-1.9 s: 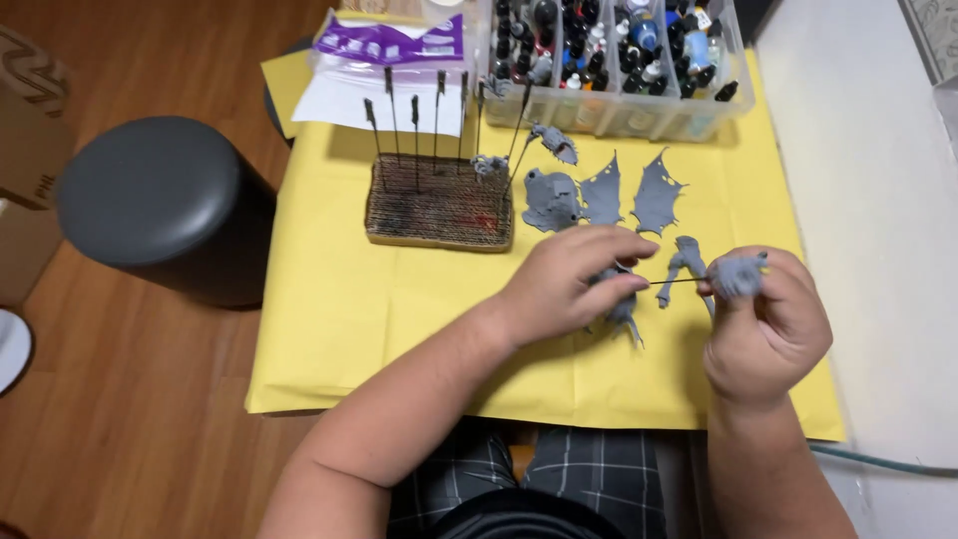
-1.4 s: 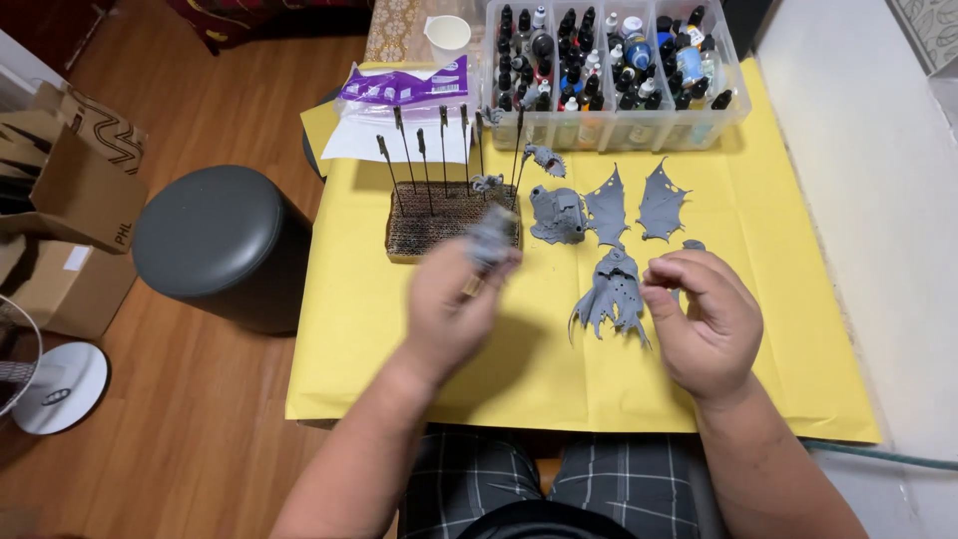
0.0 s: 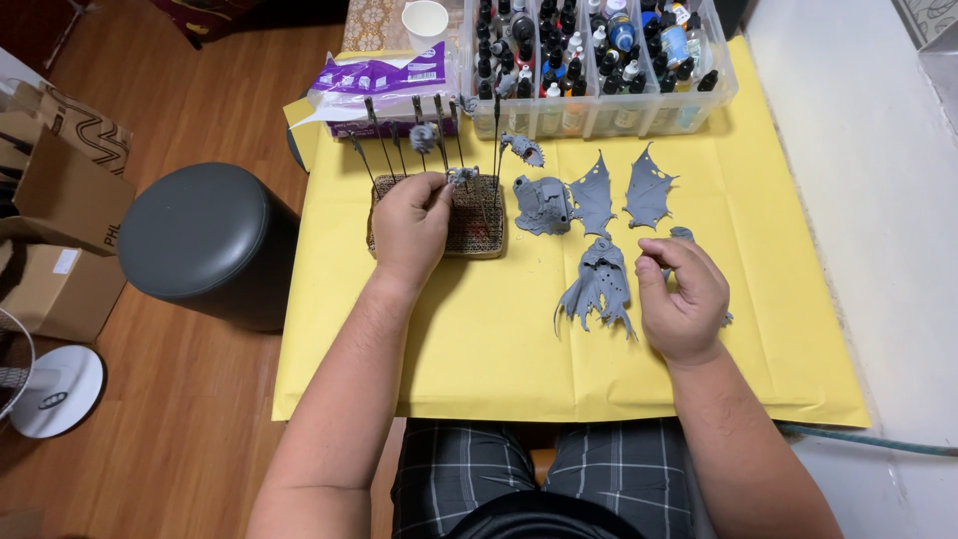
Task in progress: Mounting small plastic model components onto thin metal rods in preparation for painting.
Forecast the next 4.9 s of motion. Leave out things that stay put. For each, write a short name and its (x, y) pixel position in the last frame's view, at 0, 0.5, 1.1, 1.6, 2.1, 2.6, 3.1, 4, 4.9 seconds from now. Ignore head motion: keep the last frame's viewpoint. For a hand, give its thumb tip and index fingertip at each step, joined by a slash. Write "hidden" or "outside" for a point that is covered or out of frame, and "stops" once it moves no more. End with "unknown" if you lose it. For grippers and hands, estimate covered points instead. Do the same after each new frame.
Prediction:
gray ribbed model torso: (425, 136) (417, 145) (393, 148) stops
thin metal clip rod: (425, 165) (428, 168) (438, 184) stops
thin metal clip rod: (400, 151) (400, 151) (397, 167) (359, 160) (617, 338) (908, 169) (802, 182) (709, 193) (731, 181)
gray model bat wing: (593, 198) (593, 198) (593, 198) (593, 198) (593, 198) (593, 198) (603, 194) (616, 179) (636, 209)
left hand: (448, 187)/(449, 182) (449, 194)/(449, 190) (407, 195)/(396, 182) (390, 186)/(386, 195) (577, 378)/(566, 387) (596, 203)/(594, 193) (580, 177)/(580, 184) (628, 181)/(636, 180) (623, 203)/(651, 167)
right hand: (647, 253)/(644, 243) (647, 253)/(644, 244) (647, 253)/(642, 245) (664, 248)/(657, 240) (613, 340)/(575, 331) (894, 169)/(865, 161) (817, 151)/(790, 145) (681, 203)/(675, 183) (694, 187)/(693, 182)

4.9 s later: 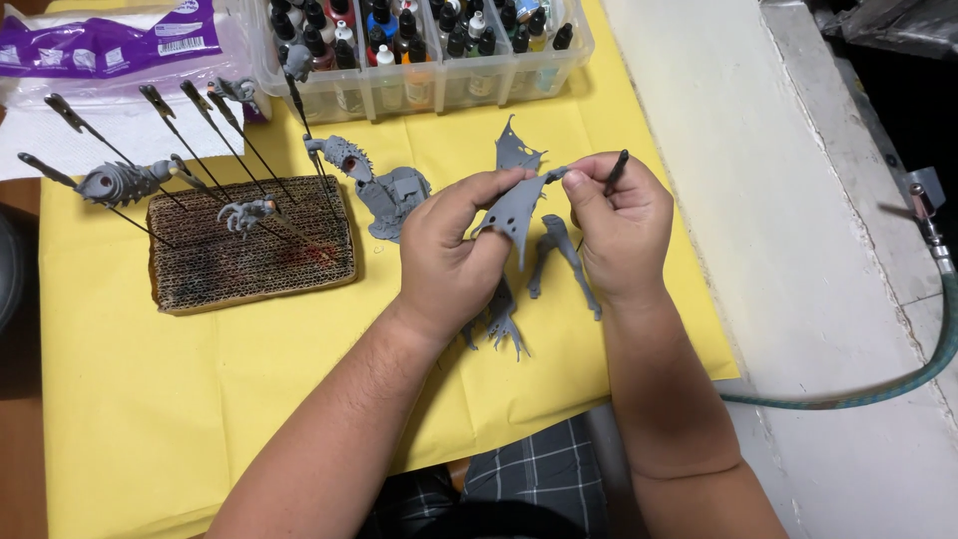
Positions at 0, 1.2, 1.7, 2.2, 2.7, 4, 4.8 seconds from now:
thin metal clip rod: (614, 177) (572, 184) (565, 176) (551, 180) (550, 178) (588, 201) (588, 206)
gray model bat wing: (513, 211) (458, 156) (461, 156) (462, 160) (473, 176) (453, 146) (447, 148)
left hand: (497, 211)/(523, 167) (473, 174)/(479, 179) (474, 176)/(479, 179) (482, 178)/(484, 181) (486, 180)/(487, 173) (467, 173)/(485, 179) (500, 181)/(480, 180)
right hand: (572, 175)/(570, 169) (562, 176)/(558, 163) (574, 174)/(559, 174) (555, 181)/(548, 179) (558, 179)/(544, 184) (544, 195)/(537, 189) (534, 197)/(530, 193)

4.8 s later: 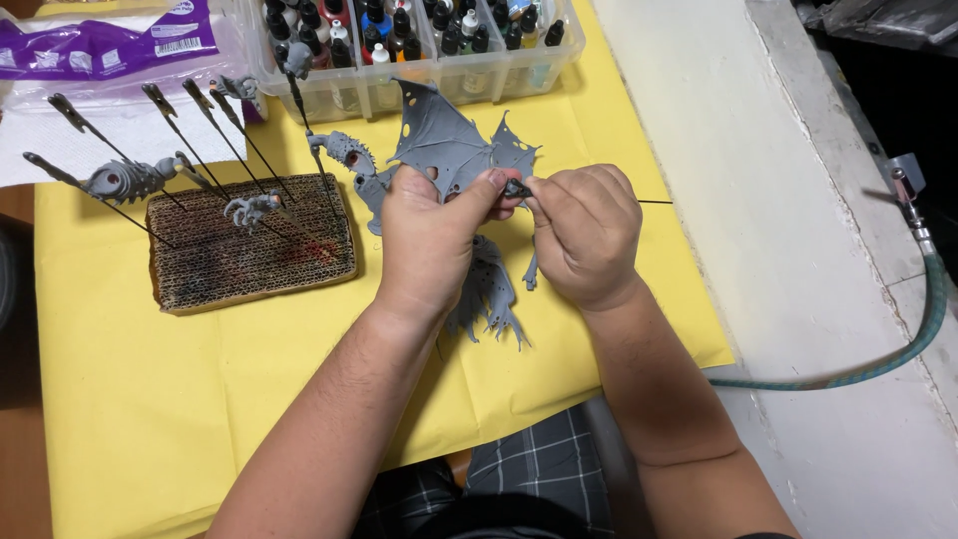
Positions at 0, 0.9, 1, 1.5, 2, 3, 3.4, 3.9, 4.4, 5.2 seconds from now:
thin metal clip rod: (584, 196) (535, 178) (532, 181) (598, 164) (603, 169) (350, 335) outside outside outside (82, 160)
gray model bat wing: (445, 142) (457, 121) (454, 119) (643, 60) (774, 49) (491, 167) outside outside outside outside
thin metal clip rod: (99, 201) (99, 201) (99, 201) (99, 201) (99, 201) (99, 201) (99, 201) (124, 182) (121, 203) (150, 299)
left hand: (497, 173)/(478, 173) (481, 162)/(491, 148) (479, 162)/(480, 139) (492, 173)/(494, 131) (512, 188)/(524, 171) (372, 346)/(381, 353) outside outside (1, 218)/(8, 218) (112, 190)/(120, 189)
right hand: (531, 188)/(527, 185) (525, 182)/(522, 173) (526, 180)/(524, 175) (604, 147)/(591, 141) (614, 143)/(589, 139) (560, 232)/(548, 209) (292, 362)/(268, 317) (144, 230)/(158, 202) (149, 238)/(138, 240) (229, 306)/(234, 306)

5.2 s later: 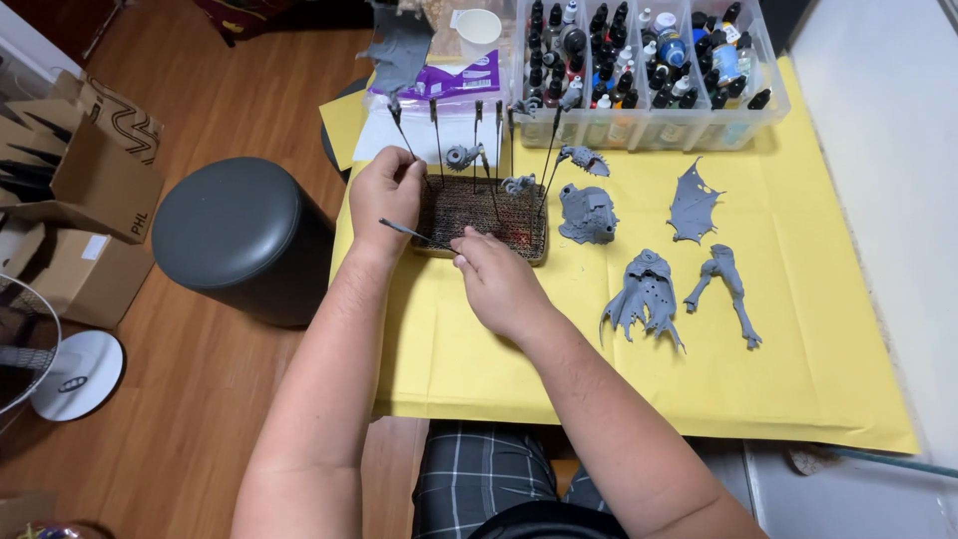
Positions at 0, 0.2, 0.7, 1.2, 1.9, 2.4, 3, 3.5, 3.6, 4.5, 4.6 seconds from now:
gray model bat wing: (398, 49) (392, 49) (349, 51) (334, 58) (339, 67) (339, 67) (339, 67) (339, 67) (339, 67) hidden hidden
gray model bat wing: (693, 205) (693, 205) (693, 205) (693, 205) (693, 205) (693, 205) (693, 205) (717, 187) (727, 162) (671, 154) (669, 152)
thin metal clip rod: (421, 238) (420, 237) (426, 231) (429, 226) (432, 222) (591, 290) (806, 158) (850, 143) (847, 151) (730, 205) (729, 205)
thin metal clip rod: (437, 141) (437, 141) (437, 141) (437, 141) (409, 165) (471, 316) (495, 303) stops
left hand: (417, 166)/(420, 167) (415, 167)/(418, 169) (426, 177)/(420, 173) (429, 179)/(420, 182) (421, 161)/(422, 161) (441, 325)/(443, 330) (680, 224)/(665, 212) (706, 179)/(694, 183) (723, 152)/(706, 163) (668, 158)/(656, 165) (666, 157)/(658, 158)
right hand: (459, 258)/(457, 262) (458, 258)/(456, 261) (463, 252)/(456, 260) (463, 252)/(456, 259) (466, 250)/(463, 260) (611, 318)/(590, 299) (811, 197)/(788, 182) (846, 155)/(829, 131) (842, 161)/(827, 138) (728, 212)/(712, 206) (724, 215)/(712, 205)

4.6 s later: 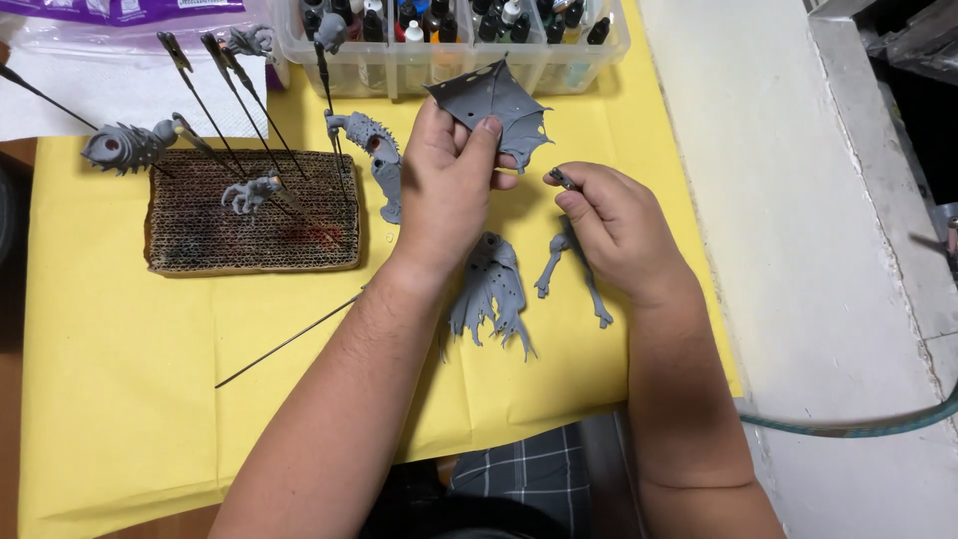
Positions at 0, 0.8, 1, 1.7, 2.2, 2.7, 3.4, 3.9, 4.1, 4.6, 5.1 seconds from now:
gray model bat wing: (498, 111) (521, 131) (528, 138) (550, 163) (559, 156) (562, 147) (563, 126) (558, 61) (539, 73) (705, 28) (749, 188)
thin metal clip rod: (570, 183) (591, 204) (592, 210) (571, 194) (566, 201) (564, 200) (556, 196) (563, 181) (577, 197) (628, 185) (457, 311)
left hand: (493, 122)/(483, 123) (504, 140)/(510, 112) (511, 146)/(518, 121) (505, 171)/(539, 144) (525, 152)/(550, 133) (528, 176)/(534, 171) (530, 163)/(534, 159) (518, 142)/(532, 132) (546, 162)/(558, 147) (595, 206)/(602, 194) (459, 336)/(463, 331)
right hand: (567, 193)/(554, 179) (559, 192)/(551, 191) (555, 194)/(552, 199) (549, 206)/(565, 219) (540, 213)/(549, 220) (543, 204)/(551, 213) (538, 197)/(542, 200) (566, 179)/(561, 178) (573, 170)/(567, 167) (662, 162)/(655, 154) (679, 154)/(689, 130)

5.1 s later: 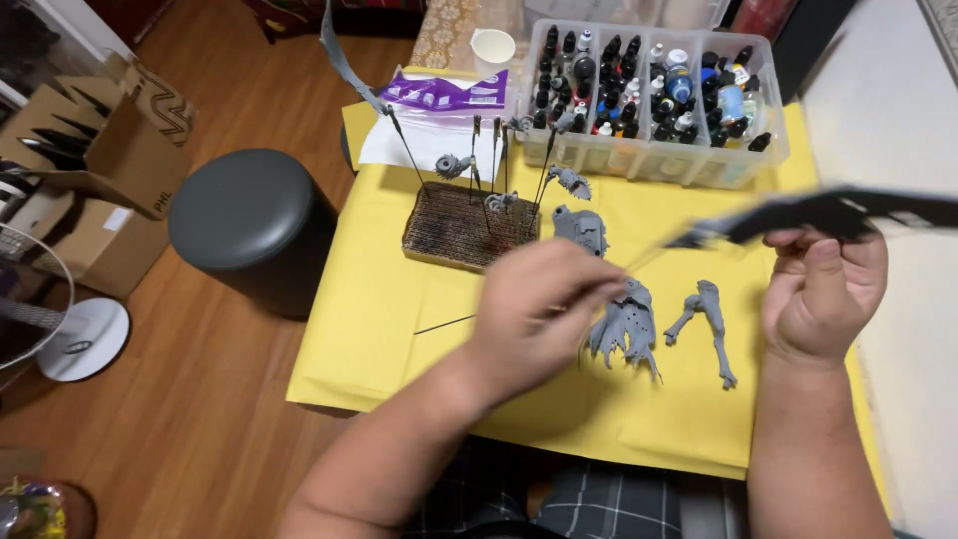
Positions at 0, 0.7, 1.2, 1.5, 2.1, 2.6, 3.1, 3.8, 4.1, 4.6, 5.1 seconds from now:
gray model bat wing: (823, 214) (421, 39) (416, 96) (414, 105) (465, 74) (465, 82) (452, 83) (428, 77) stops
thin metal clip rod: (621, 273) (402, 142) (392, 173) (391, 177) (433, 154) (434, 157) stops
left hand: (620, 285)/(623, 284) (409, 154)/(416, 159) (403, 189)/(407, 196) (403, 197)/(405, 203) (436, 169)/(442, 171) (434, 177)/(441, 176) (438, 184)/(440, 189) (428, 226)/(408, 210) (426, 233)/(411, 223) (377, 143)/(387, 167) (360, 115)/(350, 138)
right hand: (821, 240)/(835, 223) (779, 229)/(771, 217) (776, 232)/(768, 220) (773, 231)/(768, 220) (775, 229)/(767, 219) stops

